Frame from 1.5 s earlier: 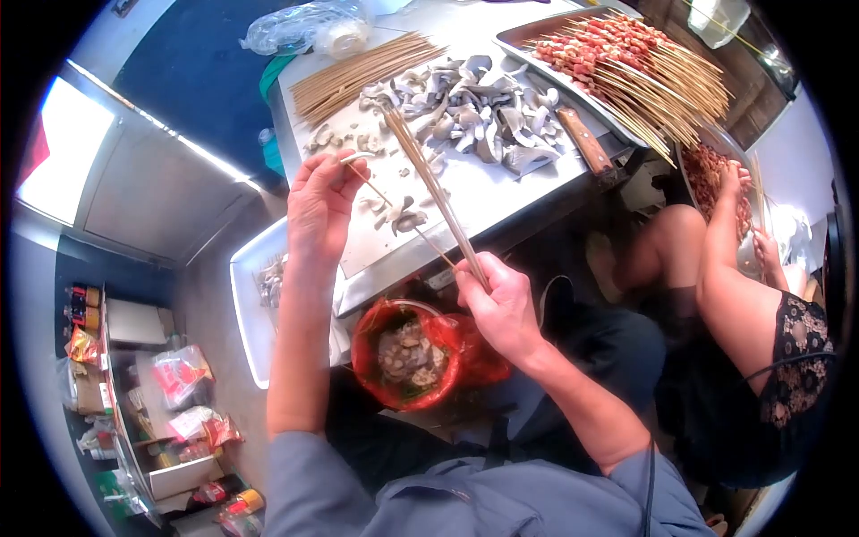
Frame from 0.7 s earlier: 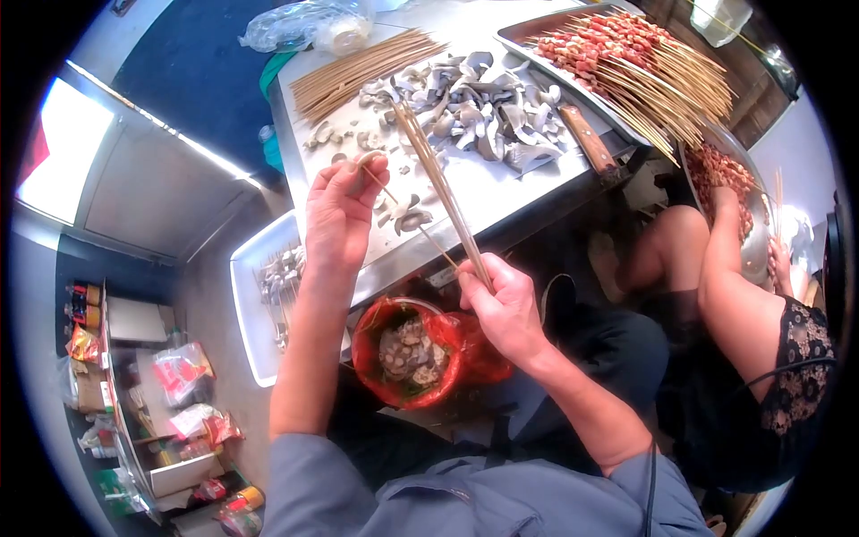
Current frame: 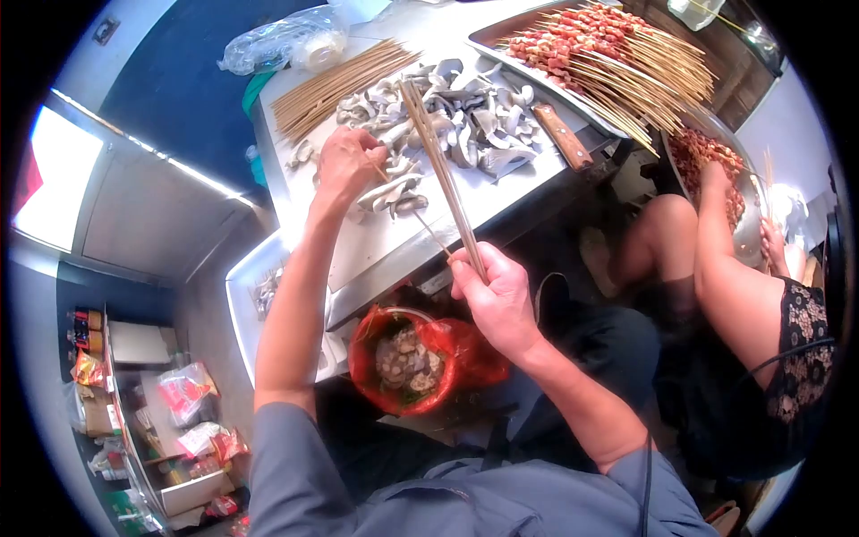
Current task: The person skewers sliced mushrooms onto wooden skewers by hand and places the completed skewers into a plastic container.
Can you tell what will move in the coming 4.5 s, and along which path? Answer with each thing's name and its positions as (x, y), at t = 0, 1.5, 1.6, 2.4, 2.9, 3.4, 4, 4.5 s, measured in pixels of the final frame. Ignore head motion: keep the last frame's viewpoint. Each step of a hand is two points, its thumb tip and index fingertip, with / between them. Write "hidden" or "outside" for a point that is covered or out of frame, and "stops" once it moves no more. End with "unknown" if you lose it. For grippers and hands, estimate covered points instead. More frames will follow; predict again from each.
bundle of wooden skewers: (444, 180) (420, 205) (420, 206) (459, 173) (458, 174) (448, 182) (437, 195) (440, 191)
wooden skewer with mushroom slices: (412, 209) (393, 232) (393, 233) (424, 200) (423, 202) (415, 212) (403, 223) (410, 223)
long oyster mushroom slice: (388, 188) (372, 221) (372, 222) (408, 186) hidden hidden hidden hidden
small oyster mushroom slice: hidden (331, 174) (333, 173) (400, 173) (400, 176) hidden hidden hidden
pale oyster mushroom slice: hidden hidden hidden hidden (395, 131) (346, 150) (337, 160) (347, 167)
left hand: (381, 152)/(374, 147) (324, 174)/(323, 174) (326, 174)/(325, 174) (379, 118)/(380, 114) (393, 149)/(401, 136) (354, 153)/(348, 140) (340, 166)/(326, 154) (356, 177)/(340, 159)
right hand: (458, 264)/(456, 268) (446, 279)/(444, 287) (446, 279)/(446, 287) (467, 259)/(464, 261) (469, 263)/(466, 265) (461, 269)/(458, 271) (451, 276)/(447, 283) (454, 276)/(452, 285)

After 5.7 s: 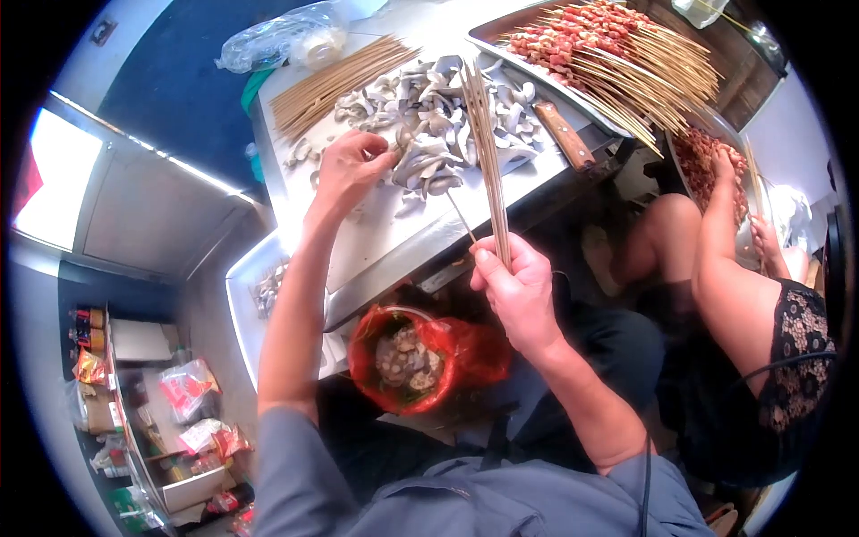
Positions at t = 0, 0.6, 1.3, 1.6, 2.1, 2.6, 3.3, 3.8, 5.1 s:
bundle of wooden skewers: (490, 168) (452, 184) (438, 195) (443, 193) (476, 169) (479, 169) (492, 159) (472, 175) (386, 206)
wooden skewer with mushroom slices: (444, 189) (417, 215) (404, 228) (413, 227) (434, 199) (436, 197) (449, 186) (430, 203) (349, 251)
pale oyster mushroom slice: (420, 157) (390, 185) hidden hidden hidden hidden hidden hidden hidden
beige oyster mushroom slice: (396, 146) (354, 154) (346, 162) (382, 183) (409, 151) (407, 149) (423, 136) (402, 155) (314, 211)
broad grey oyster mushroom slice: hidden hidden hidden hidden (450, 63) (450, 63) (438, 47) (351, 117) (286, 199)
left hand: (388, 155)/(385, 150) (342, 155)/(347, 149) (329, 163)/(336, 161) (367, 189)/(362, 185) (389, 94)/(388, 88) (393, 111)/(398, 102) (428, 52)/(427, 51) (351, 123)/(353, 119) (273, 193)/(267, 196)
right hand: (481, 253)/(476, 259) (463, 270)/(458, 278) (452, 278)/(450, 287) (457, 277)/(455, 284) (477, 263)/(472, 269) (481, 262)/(476, 268) (492, 256)/(486, 261) (475, 267)/(470, 273) (405, 305)/(400, 308)

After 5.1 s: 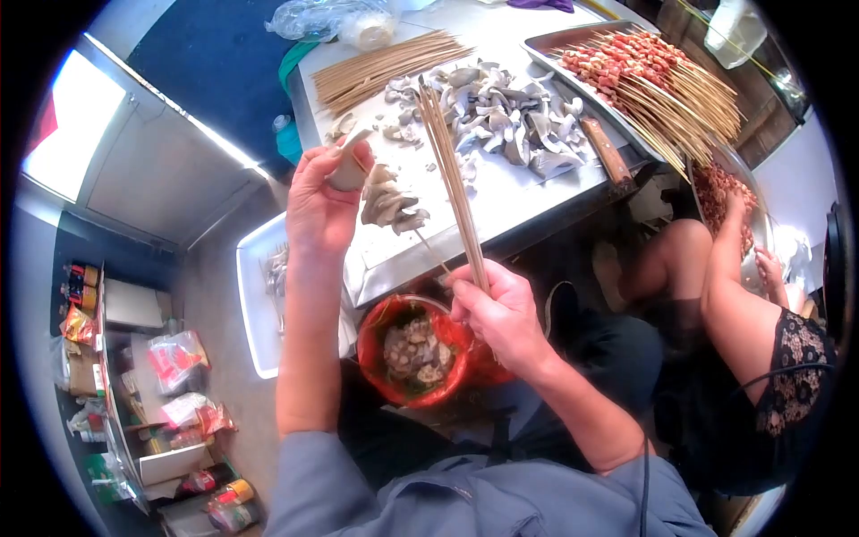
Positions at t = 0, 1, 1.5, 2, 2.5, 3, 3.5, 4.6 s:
bundle of wooden skewers: (454, 185) (434, 203) (443, 170) (386, 178) (360, 239) (351, 250) (370, 242) (376, 239)
wooden skewer with mushroom slices: (409, 224) (398, 233) (413, 204) (363, 216) (280, 239) (290, 239) (295, 242) (286, 228)
broad grey oyster mushroom slice: (350, 161) (355, 206) (376, 166) (317, 179) (229, 214) (241, 205) (245, 204) (234, 205)
left hand: (334, 154)/(326, 156) (350, 186)/(341, 185) (345, 165)/(343, 162) (328, 189)/(338, 174) (252, 212)/(248, 197) (261, 207)/(264, 194) (263, 207)/(265, 193) (261, 210)/(256, 191)
right hand: (461, 284)/(453, 287) (442, 285)/(435, 287) (454, 259)/(450, 266) (414, 263)/(412, 271) (404, 293)/(417, 309) (397, 304)/(404, 314) (404, 304)/(409, 298) (410, 301)/(416, 308)

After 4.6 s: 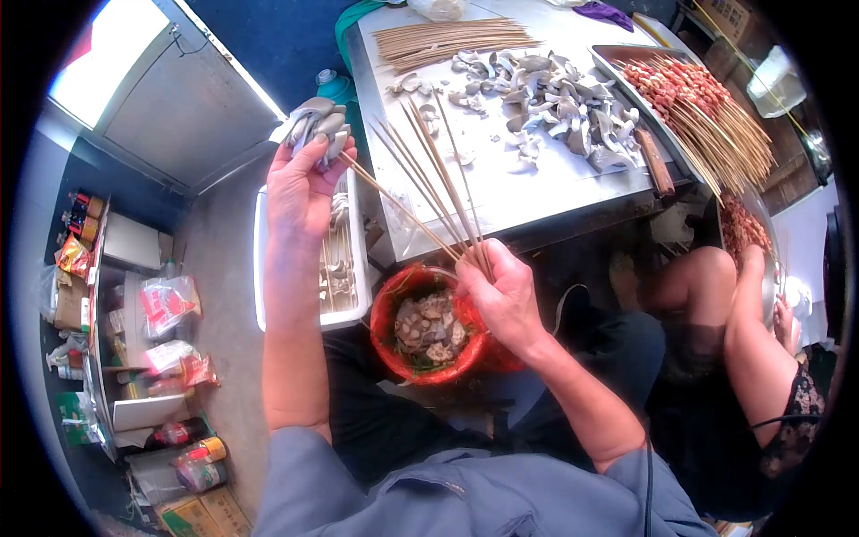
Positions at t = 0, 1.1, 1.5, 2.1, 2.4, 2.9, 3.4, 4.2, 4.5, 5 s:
bundle of wooden skewers: (440, 192) (453, 186) (457, 185) (487, 178) (469, 180) (474, 193) (485, 199) (464, 173) (469, 150) (513, 162)
wooden skewer with mushroom slices: (346, 161) (379, 155) (381, 164) (409, 169) (398, 172) (420, 189) (437, 203) (443, 205) (458, 219) (475, 237)
broad grey oyster mushroom slice: (295, 124) (332, 116) (333, 118) hidden hidden hidden hidden hidden hidden hidden
left hand: (319, 139)/(314, 120) (364, 142)/(352, 109) (341, 130)/(354, 112) (347, 128)/(369, 112) (335, 128)/(356, 120) (375, 141)/(387, 141) (393, 156)/(407, 152) (407, 154)/(426, 152) (428, 177)/(441, 174) (455, 199)/(468, 200)
right hand: (465, 262)/(468, 270) (465, 266)/(467, 276) (472, 262)/(474, 271) (492, 257)/(494, 265) (480, 260)/(482, 270) (481, 269)/(485, 278) (481, 272)/(484, 281) (472, 249)/(471, 245) (474, 238)/(470, 229) (484, 249)/(484, 249)

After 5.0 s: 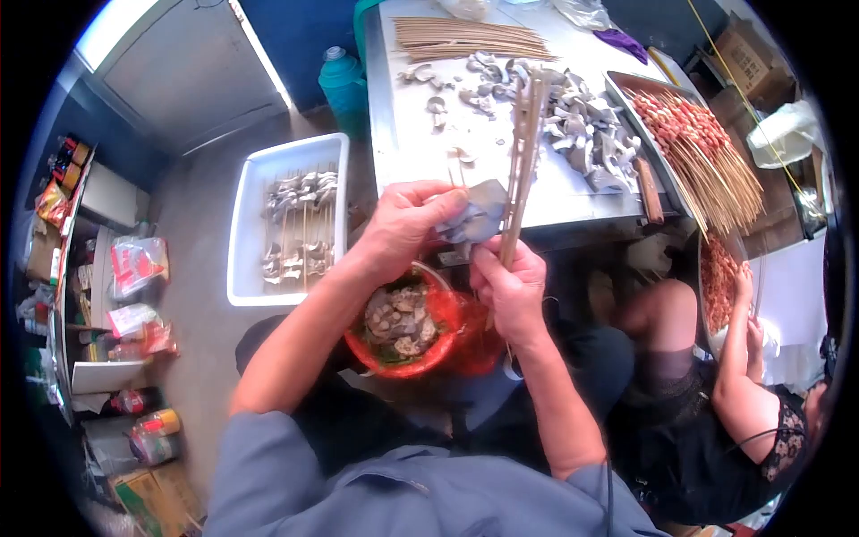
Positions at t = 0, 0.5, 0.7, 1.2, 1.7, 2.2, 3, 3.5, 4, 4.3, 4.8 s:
bundle of wooden skewers: (521, 168) (437, 162) (417, 162) (378, 177) (367, 199) (405, 173) (600, 181) (601, 186) (546, 179) (526, 180) (525, 179)
wooden skewer with mushroom slices: (472, 235) (330, 159) (240, 169) (268, 210) (271, 208) (280, 207) hidden hidden hidden hidden hidden
single wooden skewer: hidden hidden hidden hidden hidden hidden hidden (584, 189) (503, 180) (486, 185) (486, 187)
slender oyster mushroom slice: hidden hidden hidden hidden hidden hidden hidden (518, 105) (475, 126) (463, 113) (467, 108)
left hand: (460, 194)/(470, 197) (281, 118)/(292, 108) (229, 128)/(236, 122) (270, 176)/(267, 173) (286, 206)/(275, 189) (271, 160)/(267, 148) (547, 132)/(546, 121) (518, 121)/(515, 113) (467, 127)/(469, 117) (436, 107)/(444, 106) (442, 107)/(448, 103)
right hand: (478, 248)/(478, 248) (438, 239)/(434, 261) (422, 242)/(426, 264) (400, 245)/(406, 246) (400, 259)/(406, 258) (445, 252)/(450, 262) (594, 251)/(596, 234) (581, 250)/(582, 246) (528, 251)/(525, 260) (517, 252)/(510, 260) (518, 253)/(513, 261)

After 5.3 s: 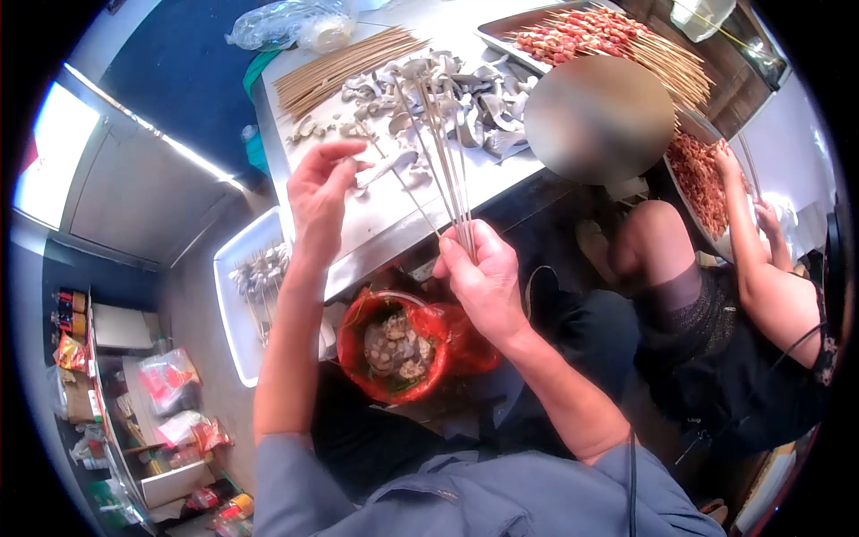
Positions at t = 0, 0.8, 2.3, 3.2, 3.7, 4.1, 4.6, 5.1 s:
bundle of wooden skewers: (443, 168) (466, 162) hidden (392, 196) (392, 195) (394, 195) (395, 195) (405, 196)
single wooden skewer: (405, 188) (422, 181) hidden (359, 228) (358, 226) (360, 225) (361, 224) (379, 228)
slender oyster mushroom slice: (385, 168) (413, 159) hidden (347, 216) (346, 214) (348, 214) (349, 213) (367, 215)
small dark mushroom piece: hidden (337, 135) (306, 169) (306, 186) (304, 184) (302, 182) (301, 183) (343, 203)
left hand: (349, 161)/(357, 148) (336, 133)/(340, 130) (308, 177)/(300, 169) (292, 182)/(289, 176) unknown
right hand: (445, 244)/(444, 248) (465, 236)/(463, 245) unknown

